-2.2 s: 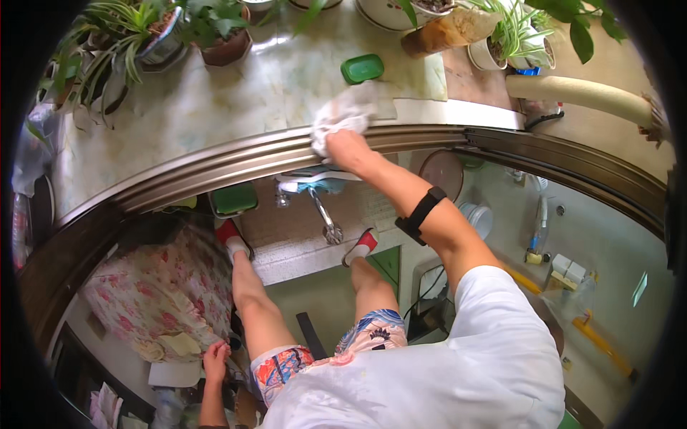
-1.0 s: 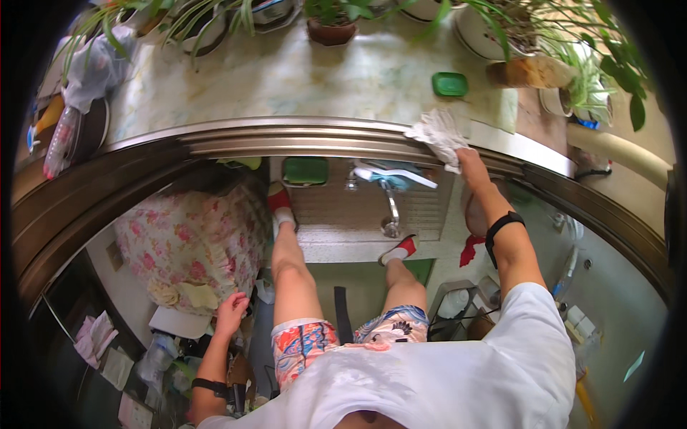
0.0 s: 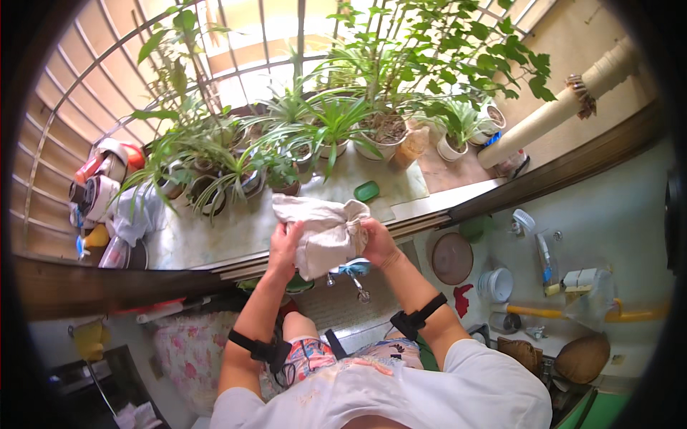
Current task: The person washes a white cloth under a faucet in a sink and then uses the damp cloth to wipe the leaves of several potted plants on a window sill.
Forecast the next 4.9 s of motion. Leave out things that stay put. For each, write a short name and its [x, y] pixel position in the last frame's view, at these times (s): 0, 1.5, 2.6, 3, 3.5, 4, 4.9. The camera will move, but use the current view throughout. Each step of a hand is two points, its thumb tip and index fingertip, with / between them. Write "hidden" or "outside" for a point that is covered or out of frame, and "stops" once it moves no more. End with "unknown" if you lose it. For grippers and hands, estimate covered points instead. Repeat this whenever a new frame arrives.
white cloth: [324, 232] [355, 177] [335, 180] [315, 176] [306, 178] [313, 185] [321, 193]
left hand: [301, 217]/[300, 211] [269, 203]/[278, 201] [281, 175]/[281, 174] [291, 180]/[289, 177] [289, 182]/[288, 182] [286, 181]/[288, 176] [275, 188]/[270, 179]
right hand: [360, 218]/[344, 215] [368, 141]/[364, 130] [322, 177]/[322, 168] [298, 173]/[297, 162] [292, 177]/[292, 166] [295, 180]/[295, 173] [306, 194]/[305, 182]

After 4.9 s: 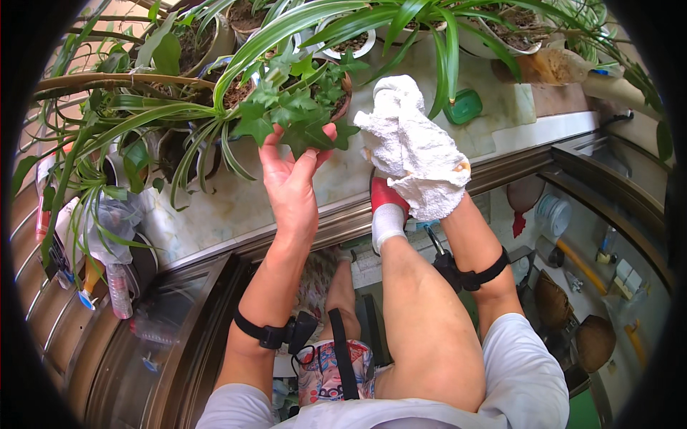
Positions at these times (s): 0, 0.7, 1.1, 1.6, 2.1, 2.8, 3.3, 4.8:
white cloth: [414, 148] [384, 129] [390, 128] [432, 147] [438, 190] [397, 151] [392, 154] [401, 139]
left hand: [312, 146]/[293, 122] [324, 161]/[324, 125] [321, 161]/[324, 124] [305, 158]/[311, 117] [306, 159]/[308, 122] [279, 150]/[311, 115] [285, 176]/[312, 132] [281, 173]/[304, 127]
right hand: [381, 149]/[375, 120] [344, 135]/[342, 99] [361, 124]/[351, 99] [400, 142]/[409, 91] [448, 146]/[407, 130] [366, 141]/[366, 113] [359, 139]/[355, 113] [359, 130]/[358, 105]

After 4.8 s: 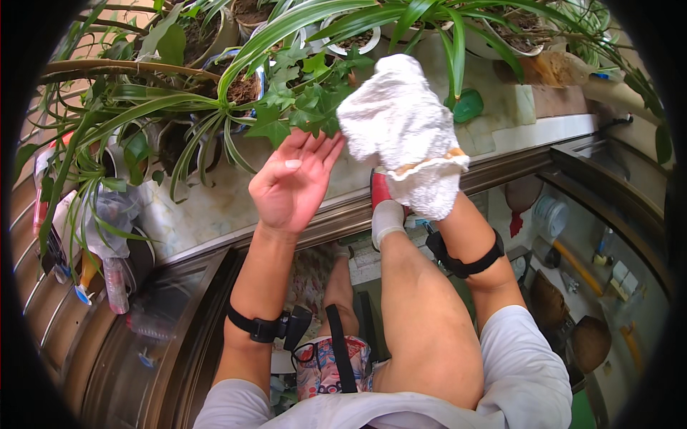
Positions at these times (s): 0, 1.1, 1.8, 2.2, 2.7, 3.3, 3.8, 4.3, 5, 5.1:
white cloth: [405, 134] [399, 132] [407, 126] [448, 173] [412, 183] [382, 167] [373, 136] [381, 132] [381, 145] [373, 142]
left hand: [285, 165]/[310, 120] [280, 107]/[283, 94] [286, 125]/[291, 108] [242, 146]/[239, 131] [262, 102]/[273, 96] [295, 115]/[293, 103] [296, 131]/[305, 100] [290, 127]/[303, 94] [305, 114]/[303, 98] [303, 115]/[304, 97]
right hand: [363, 125]/[363, 99] [354, 135]/[354, 81] [366, 113]/[381, 67] [421, 139]/[429, 120] [381, 150]/[380, 146] [339, 154]/[336, 130] [346, 124]/[342, 85] [347, 142]/[343, 98] [343, 127]/[337, 100] [344, 129]/[334, 93]

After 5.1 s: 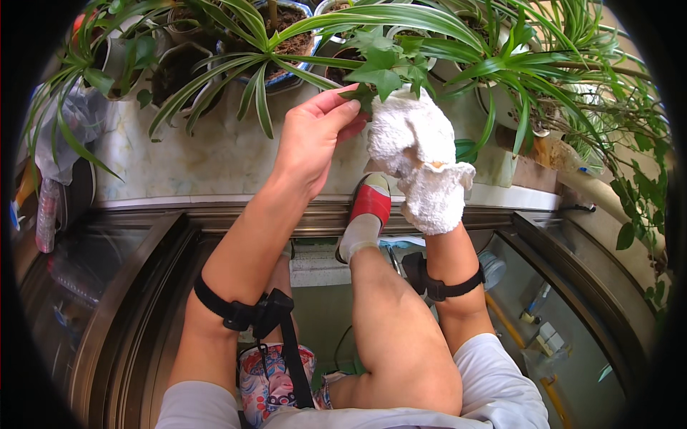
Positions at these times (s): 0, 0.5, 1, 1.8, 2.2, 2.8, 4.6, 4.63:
white cloth: [420, 158] [418, 152] [420, 150] [416, 151] [415, 152] [426, 150] [442, 173] [440, 171]
left hand: [357, 101]/[360, 85] [351, 103]/[359, 89] [355, 110]/[362, 98] [343, 116]/[360, 95] [333, 111]/[354, 85] [284, 74]/[351, 86] [333, 138]/[340, 138] [329, 135]/[337, 136]
right hand: [400, 134]/[401, 97] [376, 143]/[391, 94] [384, 122]/[384, 100] [384, 127]/[383, 100] [383, 126]/[383, 102] [393, 120]/[388, 96] [426, 163]/[426, 139] [423, 159]/[423, 136]

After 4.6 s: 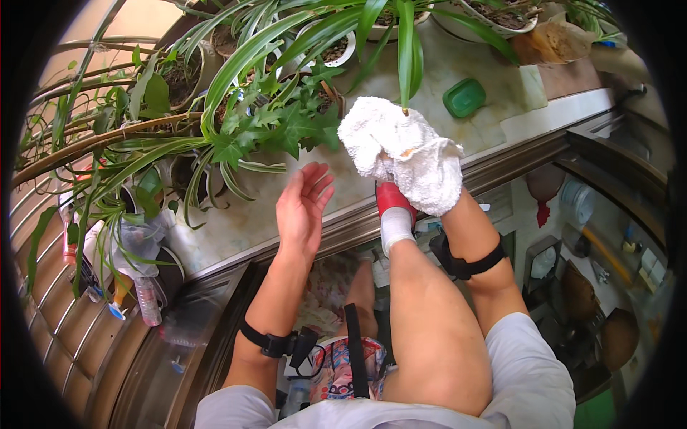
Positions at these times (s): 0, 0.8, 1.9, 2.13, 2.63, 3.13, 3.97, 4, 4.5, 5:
white cloth: [404, 151] [414, 174] [429, 181] [427, 186] [447, 192] [413, 103] [340, 74] [332, 75] [338, 75] [308, 75]
left hand: [300, 170]/[315, 161] [283, 156]/[284, 146] [234, 161]/[279, 138] [241, 174]/[281, 154] [216, 147]/[225, 126] [258, 92]/[254, 83] [230, 101]/[262, 87] [230, 102]/[265, 88] [217, 102]/[257, 85] [214, 115]/[249, 97]
right hand: [377, 150]/[365, 128] [391, 172]/[379, 147] [406, 191]/[391, 168] [406, 190]/[393, 169] [420, 185]/[413, 169] [375, 104]/[368, 96] [303, 91]/[286, 77] [299, 90]/[283, 77] [340, 34]/[297, 41] [269, 29]/[271, 29]

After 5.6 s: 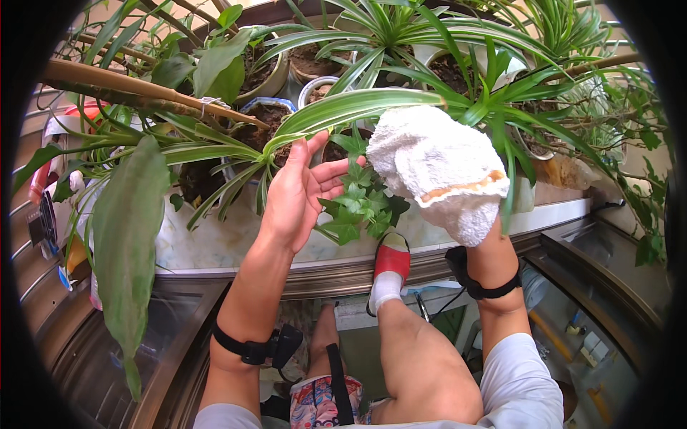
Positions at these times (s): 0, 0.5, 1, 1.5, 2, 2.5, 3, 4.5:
white cloth: [440, 169] [428, 173] [445, 174] [482, 226] [478, 241] [445, 210] [411, 214] [503, 256]
left hand: [293, 134]/[330, 134] [291, 133]/[329, 132] [285, 133]/[327, 131] [228, 182]/[243, 171] [376, 313]/[381, 302] [316, 230]/[314, 218] [326, 225]/[315, 190] [326, 248]/[331, 235]
right hand: [425, 148]/[395, 122] [425, 167]/[410, 128] [411, 163]/[404, 123] [475, 213]/[468, 172] [466, 226]/[455, 186] [433, 205]/[420, 171] [369, 210]/[360, 187] [482, 238]/[477, 227]

